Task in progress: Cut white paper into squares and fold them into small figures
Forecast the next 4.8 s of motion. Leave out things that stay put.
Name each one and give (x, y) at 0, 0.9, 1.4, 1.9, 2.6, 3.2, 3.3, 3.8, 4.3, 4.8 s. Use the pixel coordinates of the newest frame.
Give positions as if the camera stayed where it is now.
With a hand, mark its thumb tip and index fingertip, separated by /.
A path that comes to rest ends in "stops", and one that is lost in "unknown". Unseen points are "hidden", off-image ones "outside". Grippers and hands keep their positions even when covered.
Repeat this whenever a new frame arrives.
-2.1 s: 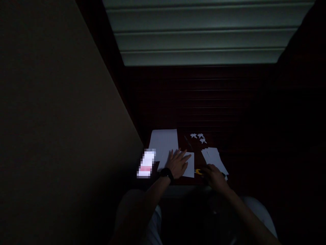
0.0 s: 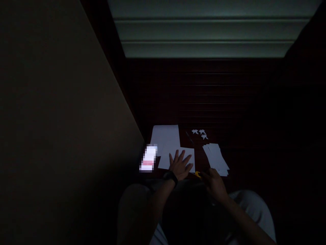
yellow utility knife: (202, 176) (199, 177) (198, 177) (197, 178) (197, 177) (198, 177) (198, 177) (197, 172) (197, 170) (194, 170)
right hand: (205, 178)/(200, 172) (202, 180)/(196, 172) (202, 181)/(195, 173) (201, 182)/(194, 173) (203, 183)/(194, 171) (201, 181)/(194, 174) (203, 182)/(195, 174) (197, 174)/(192, 169) (197, 171)/(193, 167) (194, 171)/(190, 167)

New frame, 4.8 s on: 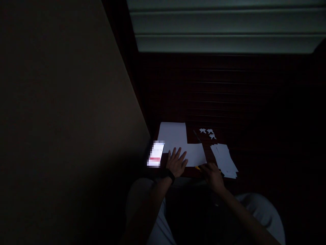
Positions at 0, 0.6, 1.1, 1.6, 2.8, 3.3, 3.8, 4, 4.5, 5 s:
yellow utility knife: (204, 169) (204, 170) (200, 170) (199, 171) (229, 170) (217, 166) (215, 165) (215, 165) (216, 167) (217, 168)
right hand: (203, 171)/(200, 166) (206, 173)/(200, 166) (204, 174)/(196, 167) (201, 175)/(194, 168) (224, 167)/(220, 167) (208, 163)/(210, 165) unknown

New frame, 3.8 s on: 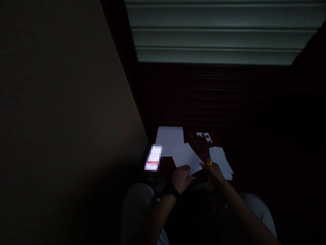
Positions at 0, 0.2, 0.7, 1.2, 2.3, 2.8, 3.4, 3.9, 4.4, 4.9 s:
yellow utility knife: (210, 167) (210, 167) (210, 168) (212, 169) (216, 164) (209, 163) (209, 166) (207, 167) (206, 169) (205, 169)
left hand: (196, 178)/(193, 169) (195, 176)/(192, 170) (193, 175)/(192, 170) (192, 173)/(192, 172) (196, 160)/(196, 160) (194, 160)/(195, 152) (197, 159)/(197, 151) (196, 159)/(197, 150) (192, 157)/(194, 150) (191, 156)/(193, 150)

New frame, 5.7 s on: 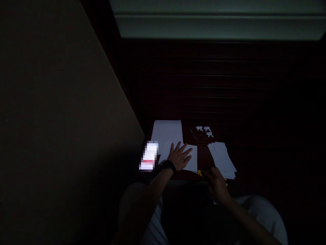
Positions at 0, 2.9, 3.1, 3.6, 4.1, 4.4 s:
yellow utility knife: (207, 176) (223, 154) stops
white paper sheet: hidden (179, 169) (178, 167) (178, 164) (187, 167) (183, 162)
white paper sheet: hidden hidden hidden hidden (177, 156) (170, 141)
right hand: (210, 180)/(201, 170) (196, 182)/(195, 189) (197, 176)/(198, 182) (198, 167)/(197, 171) (198, 169)/(198, 172) (202, 165)/(203, 168)

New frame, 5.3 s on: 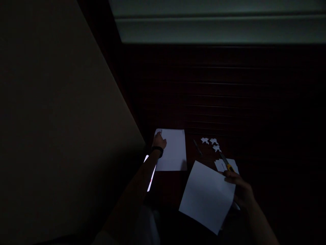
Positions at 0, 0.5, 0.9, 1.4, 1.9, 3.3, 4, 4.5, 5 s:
white paper sheet: (208, 196) (207, 197) (205, 177) (202, 154) (195, 148) (206, 162) (212, 169) (195, 156) (194, 163)
left hand: (168, 139)/(164, 134) (182, 148)/(178, 141) (179, 145)/(176, 139) (188, 151)/(185, 143) (182, 143)/(183, 145) (182, 149)/(182, 152) (181, 149)/(184, 150) (182, 142)/(183, 147) (190, 147)/(189, 150)

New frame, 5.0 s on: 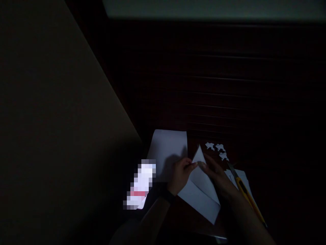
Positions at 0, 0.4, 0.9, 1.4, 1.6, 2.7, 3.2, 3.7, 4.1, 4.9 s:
white paper sheet: (202, 186) (202, 179) (203, 177) (204, 177) (203, 177) (205, 181) (201, 190) (199, 192) (199, 196) (199, 196)
left hand: (197, 163)/(195, 165) (198, 167)/(195, 156) (198, 167)/(197, 159) (198, 166)/(197, 160) (197, 166)/(197, 160) (200, 169)/(200, 160) (195, 164)/(196, 157) (193, 164)/(196, 157) (198, 168)/(202, 161) (198, 168)/(201, 162)
right hand: (205, 165)/(202, 154) (205, 161)/(205, 154) (209, 160)/(210, 152) (209, 160)/(210, 153) (208, 161)/(209, 154) (206, 163)/(206, 156) (196, 172)/(197, 160) (194, 172)/(195, 160) (205, 162)/(202, 163) (204, 163)/(202, 161)

